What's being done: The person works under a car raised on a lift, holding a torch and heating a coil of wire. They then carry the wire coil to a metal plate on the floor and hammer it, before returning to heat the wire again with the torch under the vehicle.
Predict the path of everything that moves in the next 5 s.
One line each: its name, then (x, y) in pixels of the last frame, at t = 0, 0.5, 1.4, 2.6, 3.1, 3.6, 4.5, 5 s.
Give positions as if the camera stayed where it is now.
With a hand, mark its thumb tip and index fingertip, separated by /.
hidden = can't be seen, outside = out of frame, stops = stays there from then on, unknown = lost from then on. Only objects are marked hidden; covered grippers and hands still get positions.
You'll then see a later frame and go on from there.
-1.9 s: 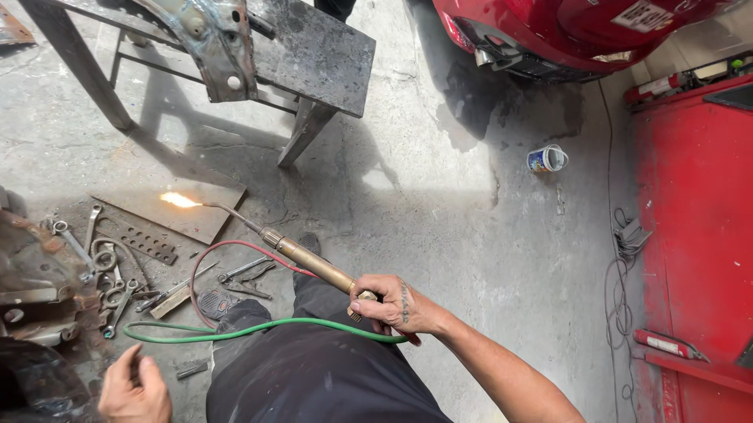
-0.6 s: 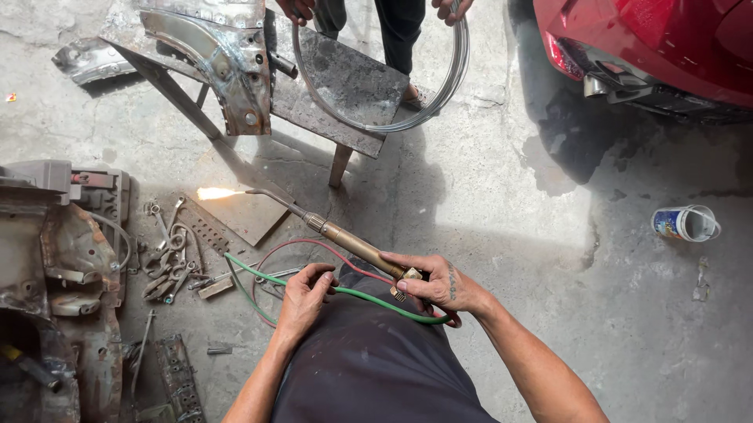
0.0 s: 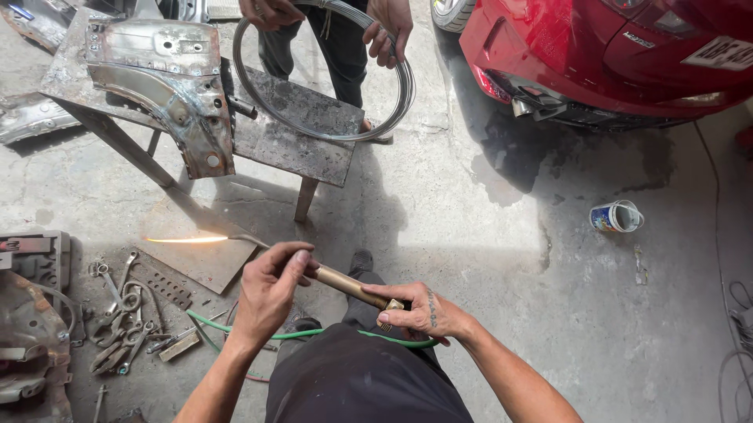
brass gas torch: (335, 280) (363, 253) (371, 254) (359, 212) (359, 175) (364, 153) (369, 171) (369, 156)
coil of silver wire: (324, 65) (345, 54) (338, 108) (298, 138) (298, 138) (284, 155) (299, 159) (278, 130)
red and green gas hoses: (253, 334) (358, 268) (306, 257) (265, 261) (281, 255) (279, 255) (269, 263) (271, 265)
left hand: (304, 258)/(313, 250) (349, 16)/(348, 27) (307, 122)/(332, 135) (327, 218)/(334, 214) (305, 190)/(314, 193) (268, 216)/(252, 216) (307, 209)/(312, 213) (254, 173)/(254, 175)
right hand: (380, 317)/(365, 285) (410, 268)/(381, 252) (409, 259)/(377, 253) (407, 221)/(389, 210) (421, 172)/(392, 164) (435, 157)/(402, 141) (433, 188)/(403, 164) (431, 181)/(404, 154)

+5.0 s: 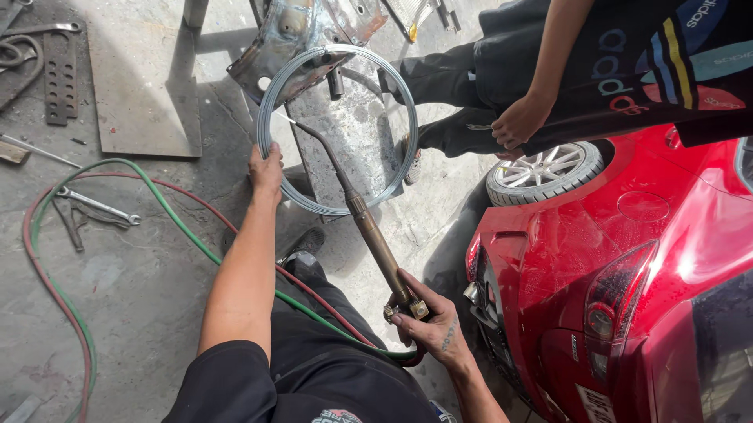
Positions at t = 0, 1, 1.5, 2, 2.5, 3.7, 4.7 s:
brass gas torch: (376, 241) (351, 218) (361, 203) (354, 208) (353, 212) stops
red and green gas hoses: (194, 223) (239, 239) (288, 243) (196, 296) (192, 311) (200, 311) (202, 312)
left hand: (277, 129)/(275, 129) (335, 292)/(345, 267) (360, 284)/(351, 252) (241, 317)/(240, 305) (250, 317)/(242, 310) (255, 318)/(246, 309) (257, 318)/(249, 311)
right hand: (396, 318)/(400, 271) (380, 261)/(367, 225) (398, 245)/(384, 213) (395, 239)/(381, 219) (385, 236)/(372, 215) (385, 238)/(370, 217) (385, 257)/(370, 217)

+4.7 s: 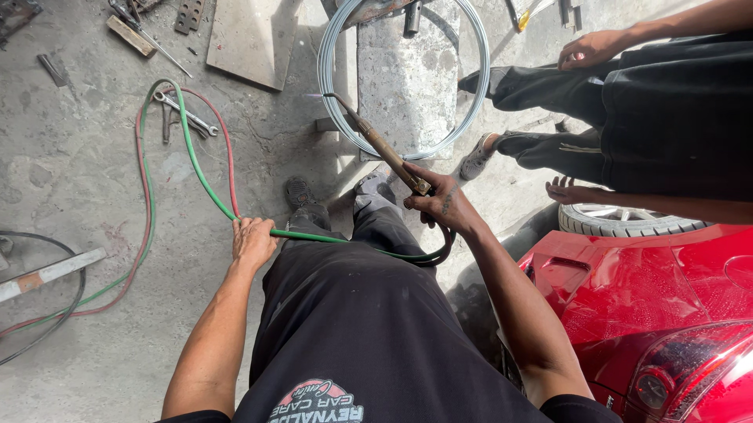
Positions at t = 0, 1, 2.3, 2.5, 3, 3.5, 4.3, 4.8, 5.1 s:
brass gas torch: (384, 149) (383, 149) (383, 149) (382, 149) (383, 150) (382, 149) (401, 170) stops
red and green gas hoses: (233, 214) (237, 217) (237, 218) (237, 219) (238, 219) (239, 219) (271, 144) (278, 140) (281, 143)
left hand: (277, 238)/(273, 230) (283, 237)/(276, 228) (283, 239)/(276, 232) (284, 239)/(276, 231) (284, 237)/(277, 231) (284, 237)/(278, 230) (337, 149)/(330, 147) (344, 126)/(348, 128) (341, 123)/(338, 128)
right hand: (406, 203)/(404, 161) (410, 190)/(406, 165) (410, 190)/(407, 165) (410, 190)/(406, 165) (410, 191)/(407, 166) (412, 191)/(408, 166) (429, 217)/(427, 189) (441, 215)/(436, 184) (436, 211)/(432, 182)

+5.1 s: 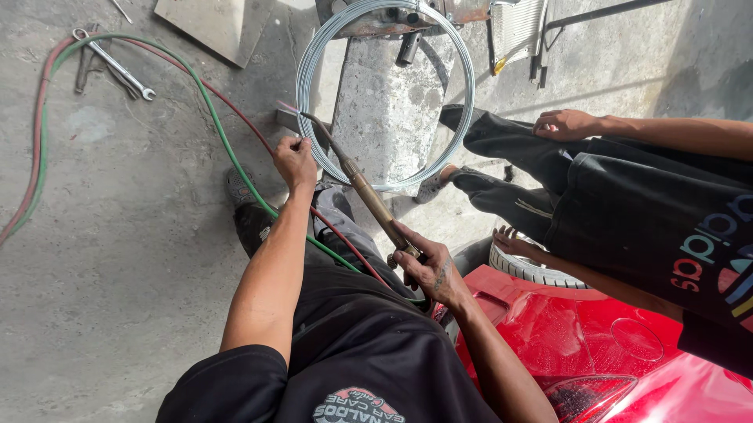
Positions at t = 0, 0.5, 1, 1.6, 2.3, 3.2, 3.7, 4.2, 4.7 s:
brass gas torch: (371, 200) (368, 197) (377, 198) (377, 203) (337, 190) (224, 243) (127, 288) outside outside
red and green gas hoses: (235, 147) (237, 149) (245, 143) (240, 140) (224, 135) (159, 178) (113, 208) outside outside
left hand: (309, 131)/(304, 136) (303, 136)/(301, 141) (303, 129)/(298, 134) (297, 132)/(298, 134) (351, 225)/(355, 230) (275, 208)/(270, 207) (210, 266)/(214, 250) (17, 303)/(36, 288) (21, 254)/(46, 237)
right hand: (396, 256)/(395, 222) (397, 258)/(394, 223) (398, 261)/(395, 226) (397, 264)/(394, 227) (359, 248)/(360, 202) unknown

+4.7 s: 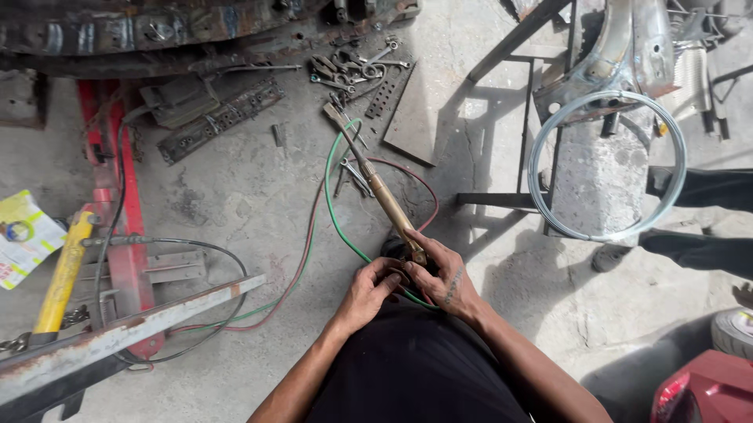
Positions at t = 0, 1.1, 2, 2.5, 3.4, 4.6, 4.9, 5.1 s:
brass gas torch: (391, 207) outside outside stops
red and green gas hoses: (335, 217) (285, 121) (283, 92) stops
left hand: (398, 275)/(404, 267) (255, 35)/(253, 37) (272, 17)/(258, 10) (271, 98)/(277, 90) (266, 138)/(274, 151) (246, 151)/(250, 153) (197, 36)/(201, 43) outside
right hand: (408, 266)/(407, 229) (254, 85)/(262, 39) (336, 163)/(358, 150) (361, 176)/(377, 170) (379, 211)/(391, 211) (397, 194)/(409, 189) (356, 167)/(363, 166) (327, 146)/(335, 146)

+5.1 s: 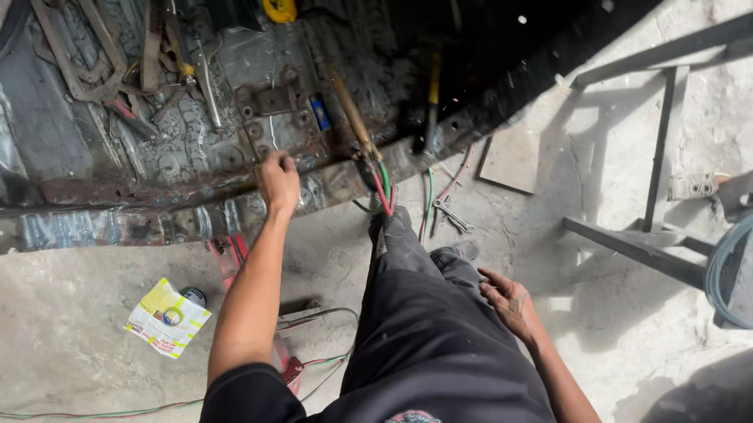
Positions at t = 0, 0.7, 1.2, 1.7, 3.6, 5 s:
coil of silver wire: (732, 273) (732, 273) (732, 273) outside outside (739, 319)
yellow-handled hammer: (433, 88) (398, 128) (567, 319) (606, 399) outside outside
left hand: (289, 148)/(287, 145) (430, 115)/(420, 103) (610, 306)/(600, 299) outside outside outside
right hand: (480, 282)/(478, 266) (457, 245)/(462, 224) (561, 334)/(562, 323) (604, 396)/(600, 387) outside outside

